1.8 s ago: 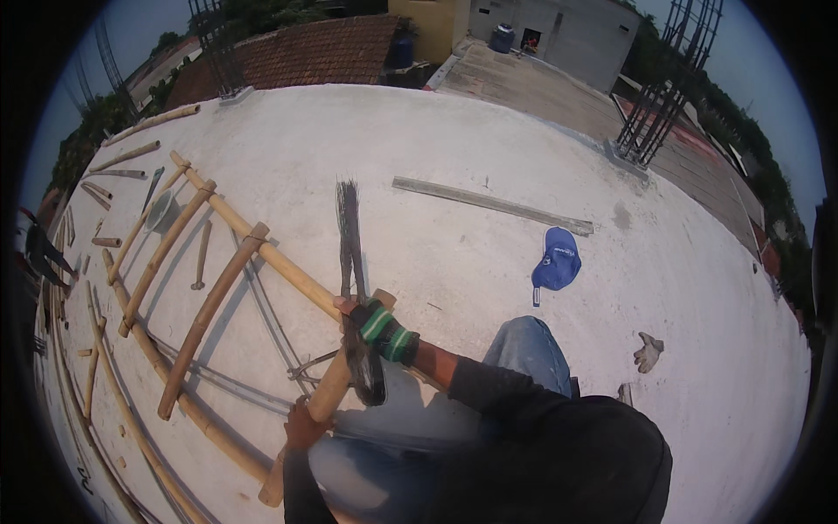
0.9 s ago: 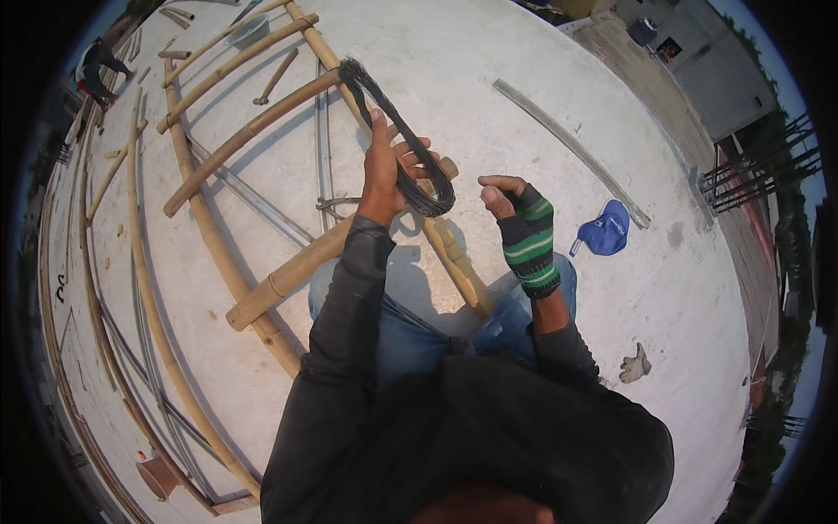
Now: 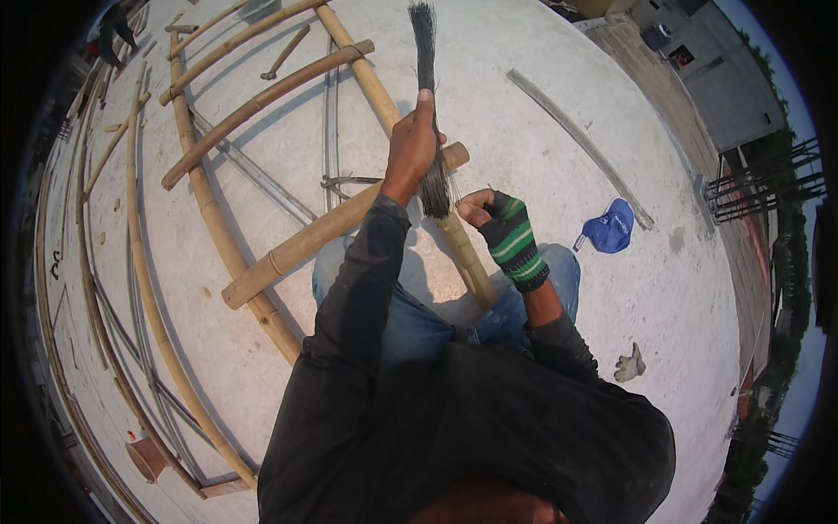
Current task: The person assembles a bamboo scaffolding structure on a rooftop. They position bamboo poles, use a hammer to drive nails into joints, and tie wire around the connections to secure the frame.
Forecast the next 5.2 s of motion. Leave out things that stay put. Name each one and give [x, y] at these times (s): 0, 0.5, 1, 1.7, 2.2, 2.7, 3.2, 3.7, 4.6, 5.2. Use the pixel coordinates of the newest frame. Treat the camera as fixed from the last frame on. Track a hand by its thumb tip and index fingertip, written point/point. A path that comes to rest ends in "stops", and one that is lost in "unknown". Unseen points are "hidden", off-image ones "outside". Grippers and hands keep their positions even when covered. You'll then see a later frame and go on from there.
folded bundle of black tie wire: [428, 111] [431, 114] [434, 113] [442, 119] [441, 119] [412, 120] [353, 128] [343, 142] stops
thin strands of tie wire: hidden hidden hidden hidden [464, 187] [484, 225] [460, 207] [436, 190] [508, 167] [531, 209]
left hand: [425, 90]/[442, 128] [431, 93]/[443, 121] [437, 96]/[445, 125] [448, 102]/[451, 129] [445, 100]/[451, 127] [404, 103]/[413, 122] [391, 100]/[368, 135] [409, 108]/[427, 124] [517, 158]/[509, 182] [549, 212]/[538, 220]
right hand: [461, 208]/[460, 210] [469, 209]/[466, 213] [467, 210]/[462, 213] [464, 223]/[463, 215] [471, 212]/[474, 219] [506, 267]/[522, 280] [678, 293]/[663, 302] [475, 289]/[484, 290] [578, 168]/[580, 137] [581, 160]/[542, 125]

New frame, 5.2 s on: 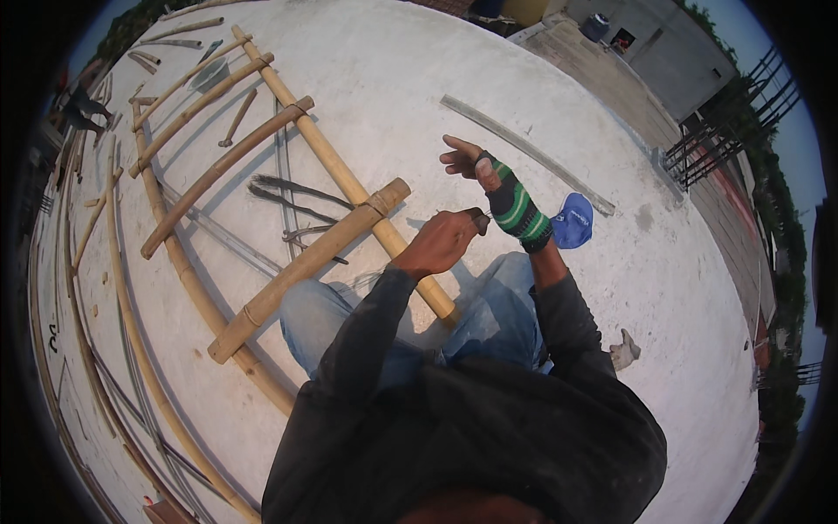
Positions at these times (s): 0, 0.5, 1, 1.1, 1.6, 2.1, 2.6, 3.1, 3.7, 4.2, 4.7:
thin strands of tie wire: [463, 223] [475, 221] [420, 200] [411, 217] [345, 244] [347, 386] hidden hidden hidden [296, 414] [276, 381]
left hand: [479, 221]/[474, 231] [488, 218]/[476, 237] [416, 165]/[421, 199] [358, 159]/[382, 189] [244, 191]/[269, 204] [239, 282]/[257, 299] unknown
right hand: [485, 163]/[451, 141] [536, 144]/[481, 121] [540, 136]/[517, 117] [453, 185]/[443, 170] [389, 272]/[383, 269] [408, 423]/[397, 433] unknown

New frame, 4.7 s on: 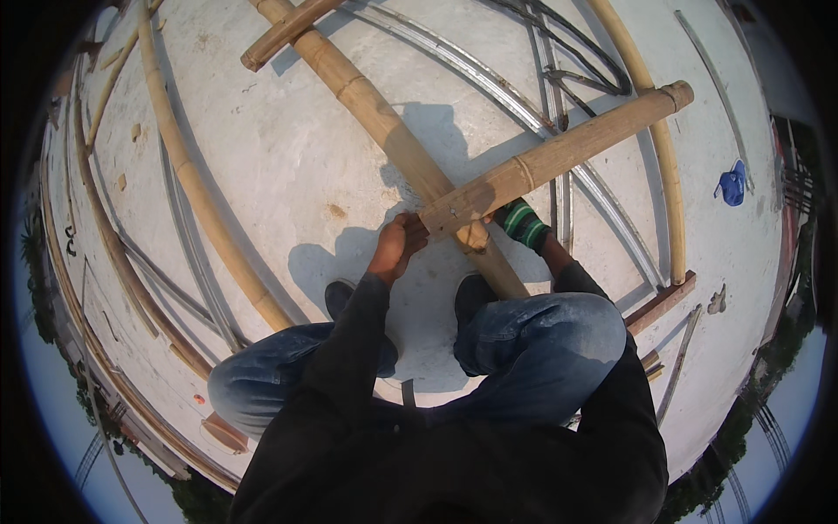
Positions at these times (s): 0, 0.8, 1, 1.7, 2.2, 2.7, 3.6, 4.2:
thin strands of tie wire: [563, 282] [481, 211] [483, 214] [454, 187] [454, 192] [453, 193] [461, 198] [460, 191]
left hand: [403, 208]/[421, 213] [415, 184]/[418, 183] [424, 189]/[423, 188] [446, 189]/[443, 180] [449, 188]/[447, 179] [441, 183]/[440, 179] [466, 207]/[460, 195] [463, 192]/[460, 186]
right hand: [486, 213]/[484, 210] [496, 215]/[496, 205] [499, 226]/[500, 216] [469, 212]/[478, 197] [463, 211]/[467, 186] [475, 204]/[479, 185] [468, 199]/[477, 191] [473, 191]/[482, 181]

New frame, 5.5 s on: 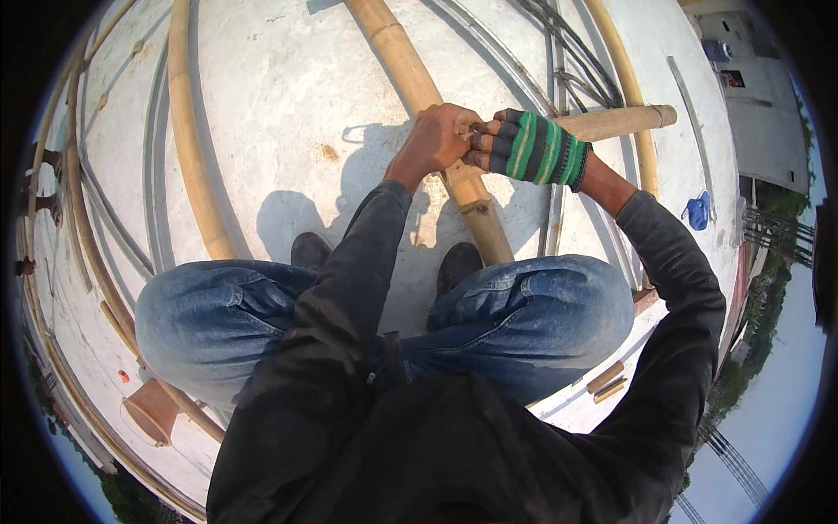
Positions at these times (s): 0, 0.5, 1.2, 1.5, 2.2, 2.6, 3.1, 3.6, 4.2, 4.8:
thin strands of tie wire: [469, 134] [475, 152] [481, 156] stops
steel pincer pliers: [576, 85] [576, 85] [576, 85] [576, 85] [579, 89] [590, 47] [552, 134] [541, 141] [541, 147] [537, 140]
left hand: [474, 135]/[476, 129] [463, 117]/[465, 107] [487, 177]/[466, 142] [479, 177]/[466, 142] [489, 184]/[468, 143] [491, 183]/[469, 143] [493, 176]/[470, 142] [488, 178]/[474, 147] stops
right hand: [492, 155]/[472, 152] [500, 158]/[491, 154] [498, 162]/[498, 156] [484, 154]/[498, 159] [589, 110]/[578, 83] [577, 51]/[577, 41] [591, 147]/[578, 132] [554, 165]/[552, 146] [558, 167]/[550, 137] [556, 164]/[546, 131]

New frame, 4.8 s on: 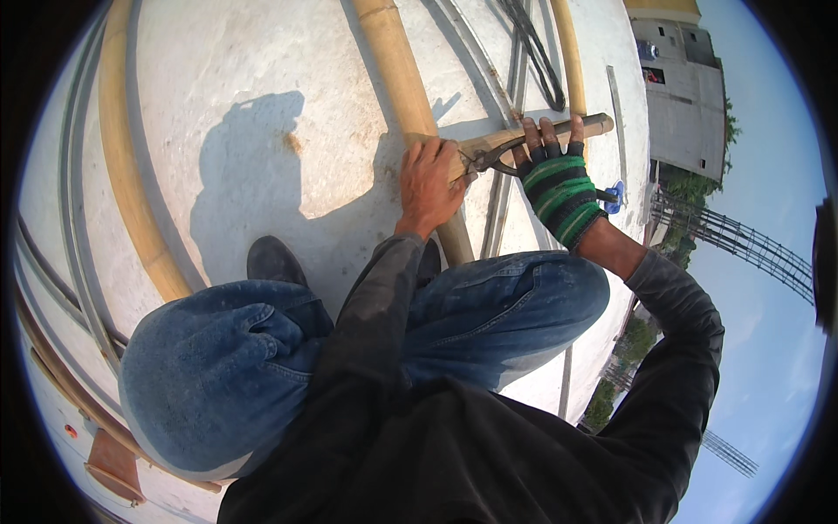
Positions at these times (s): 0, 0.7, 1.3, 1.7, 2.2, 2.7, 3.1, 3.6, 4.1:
steel pincer pliers: [521, 153] [516, 156] [518, 165] [516, 175] [514, 158] [513, 162] [511, 158] [516, 176] [533, 182]
left hand: [464, 177]/[455, 148] [463, 178]/[457, 148] [469, 177]/[457, 148] [473, 177]/[458, 146] [472, 178]/[458, 145] [477, 180]/[455, 147] [477, 180]/[455, 147] [472, 180]/[456, 146] [512, 186]/[527, 152]
right hand: [529, 173]/[522, 142] [528, 178]/[520, 145] [532, 176]/[521, 154] [509, 184]/[530, 193] [543, 165]/[545, 147] [533, 165]/[533, 148] [523, 159]/[522, 140] [526, 195]/[542, 211] [530, 178]/[544, 192]

